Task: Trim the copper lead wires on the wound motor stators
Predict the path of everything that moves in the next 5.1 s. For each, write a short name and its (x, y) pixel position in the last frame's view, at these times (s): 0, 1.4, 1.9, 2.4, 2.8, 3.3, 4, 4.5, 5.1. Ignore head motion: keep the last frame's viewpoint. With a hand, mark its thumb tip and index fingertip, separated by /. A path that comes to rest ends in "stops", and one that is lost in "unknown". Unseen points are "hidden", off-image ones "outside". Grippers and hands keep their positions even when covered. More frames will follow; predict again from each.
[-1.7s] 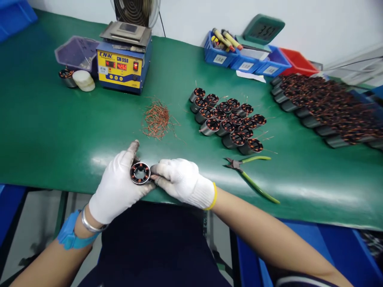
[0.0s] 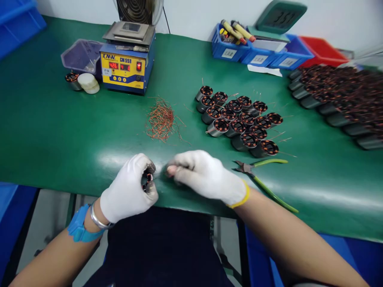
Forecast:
copper-wound motor stator: (147, 179) (151, 183) (145, 188) (153, 189) (153, 203) (156, 189) (149, 177) (140, 173) (146, 162)
green-handled wire cutters: (256, 174) (256, 174) (256, 174) (256, 174) (256, 174) (256, 174) (256, 174) (256, 174) (246, 178)
right hand: (168, 168)/(168, 173) (150, 187)/(161, 193) (157, 188)/(162, 199) (167, 187)/(179, 197) (165, 190)/(175, 199) (171, 183)/(176, 192) (190, 161)/(188, 157) (257, 180)/(256, 171) (260, 205)/(268, 171)

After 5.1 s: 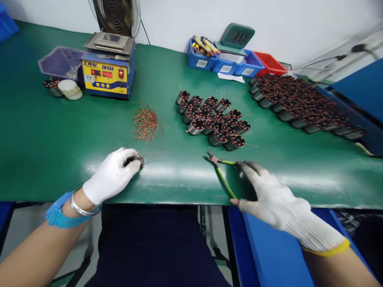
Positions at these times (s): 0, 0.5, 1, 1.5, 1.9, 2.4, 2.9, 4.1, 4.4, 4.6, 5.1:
copper-wound motor stator: (133, 163) (134, 162) (134, 161) (133, 161) (129, 173) (150, 165) (148, 163) (147, 159) (144, 164) (144, 164) (141, 162)
green-handled wire cutters: (223, 169) (218, 167) (175, 182) (169, 178) (170, 158) (164, 155) (163, 154) (163, 151) (160, 156) (160, 156) (161, 161)
left hand: (140, 161)/(141, 166) (141, 159)/(141, 165) (143, 158)/(142, 164) (143, 158)/(143, 162) (137, 179)/(132, 163) (137, 181)/(126, 182) (110, 159)/(107, 167) (95, 163)/(101, 173) unknown
right hand: (235, 191)/(239, 161) (216, 173)/(211, 154) (166, 193)/(162, 183) (161, 190)/(157, 182) (157, 168)/(157, 158) (150, 170)/(150, 152) (148, 170)/(148, 150) (146, 164)/(148, 151) (142, 167)/(146, 154) (143, 167)/(147, 155) (142, 161)/(148, 156)

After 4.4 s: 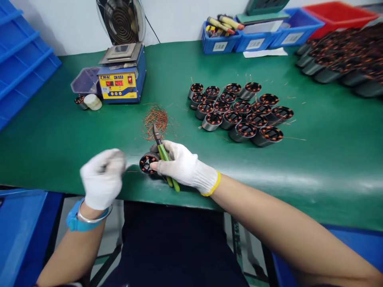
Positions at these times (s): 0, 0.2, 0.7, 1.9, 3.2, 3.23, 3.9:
green-handled wire cutters: (164, 156) (163, 156) (164, 161) (188, 161) (182, 156) (182, 156) (185, 149)
right hand: (147, 167)/(152, 155) (149, 167)/(153, 155) (147, 161)/(154, 157) (187, 168)/(175, 153) (176, 161)/(167, 152) (176, 161)/(167, 152) (174, 153)/(166, 143)

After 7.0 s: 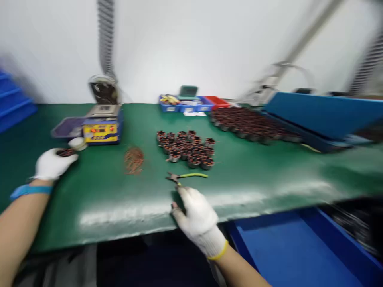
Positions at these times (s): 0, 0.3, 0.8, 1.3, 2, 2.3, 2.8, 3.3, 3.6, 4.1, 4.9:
copper-wound motor stator: (66, 153) (112, 209) (118, 212) (121, 210) (121, 210) (121, 211) (120, 213) (125, 215) (125, 214) (126, 214) (119, 207)
left hand: (94, 151)/(90, 150) (122, 208)/(106, 200) (127, 209)/(114, 182) (127, 209)/(115, 181) (124, 210)/(112, 180) (127, 214)/(115, 183) (128, 214)/(124, 193) (126, 211)/(130, 205) (126, 212)/(130, 207) (127, 209)/(128, 210) (115, 224)/(119, 201)
right hand: (177, 204)/(176, 189) (152, 225)/(147, 206) (126, 205)/(136, 212) (127, 193)/(135, 196) (123, 199)/(125, 201) (134, 203)/(135, 189) (133, 206)/(132, 208) (142, 206)/(139, 211) (144, 191)/(141, 187) (129, 208)/(138, 214) (129, 209)/(135, 216)

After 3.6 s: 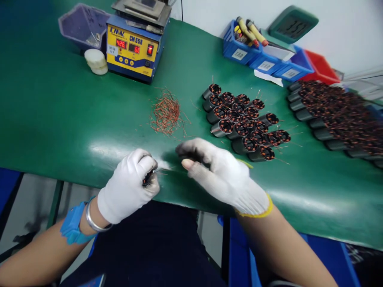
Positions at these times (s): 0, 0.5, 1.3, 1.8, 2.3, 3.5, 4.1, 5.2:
copper-wound motor stator: (148, 175) (149, 176) (147, 171) (153, 183) (155, 188) (135, 165) (138, 158) (138, 157)
green-handled wire cutters: (242, 163) (242, 163) (242, 163) (242, 163) (242, 163) (242, 163) (222, 165) (179, 185)
left hand: (148, 173)/(155, 170) (151, 172)/(153, 174) (139, 190)/(148, 164) (151, 182)/(157, 173) (151, 176)/(157, 182) (144, 170)/(136, 147) (143, 157)/(141, 162) (146, 153)/(147, 155)
right hand: (182, 163)/(176, 154) (154, 172)/(163, 181) (161, 180)/(165, 189) (168, 181)/(173, 189) (169, 181)/(176, 189) (210, 162)/(209, 161) (233, 189)/(233, 160) (170, 198)/(164, 183)

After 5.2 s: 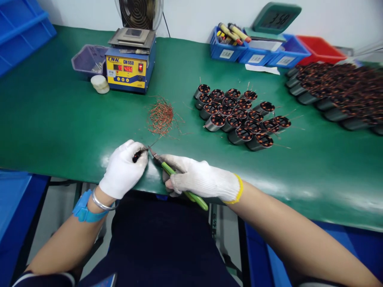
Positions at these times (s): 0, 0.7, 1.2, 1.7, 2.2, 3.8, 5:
copper-wound motor stator: (139, 155) (140, 156) (132, 164) (159, 158) (167, 148) (174, 139) (151, 161)
green-handled wire cutters: (172, 174) (174, 172) (188, 161) (215, 155) stops
left hand: (144, 152)/(147, 154) (144, 152)/(146, 154) (142, 168)/(131, 149) (157, 167)/(157, 147) (150, 161)/(143, 155) (123, 134)/(122, 142) (154, 149)/(153, 147)
right hand: (166, 186)/(161, 176) (166, 181)/(159, 172) (186, 168)/(183, 153) (158, 158)/(153, 145) (168, 154)/(165, 134) (174, 140)/(173, 128) (147, 171)/(152, 157)

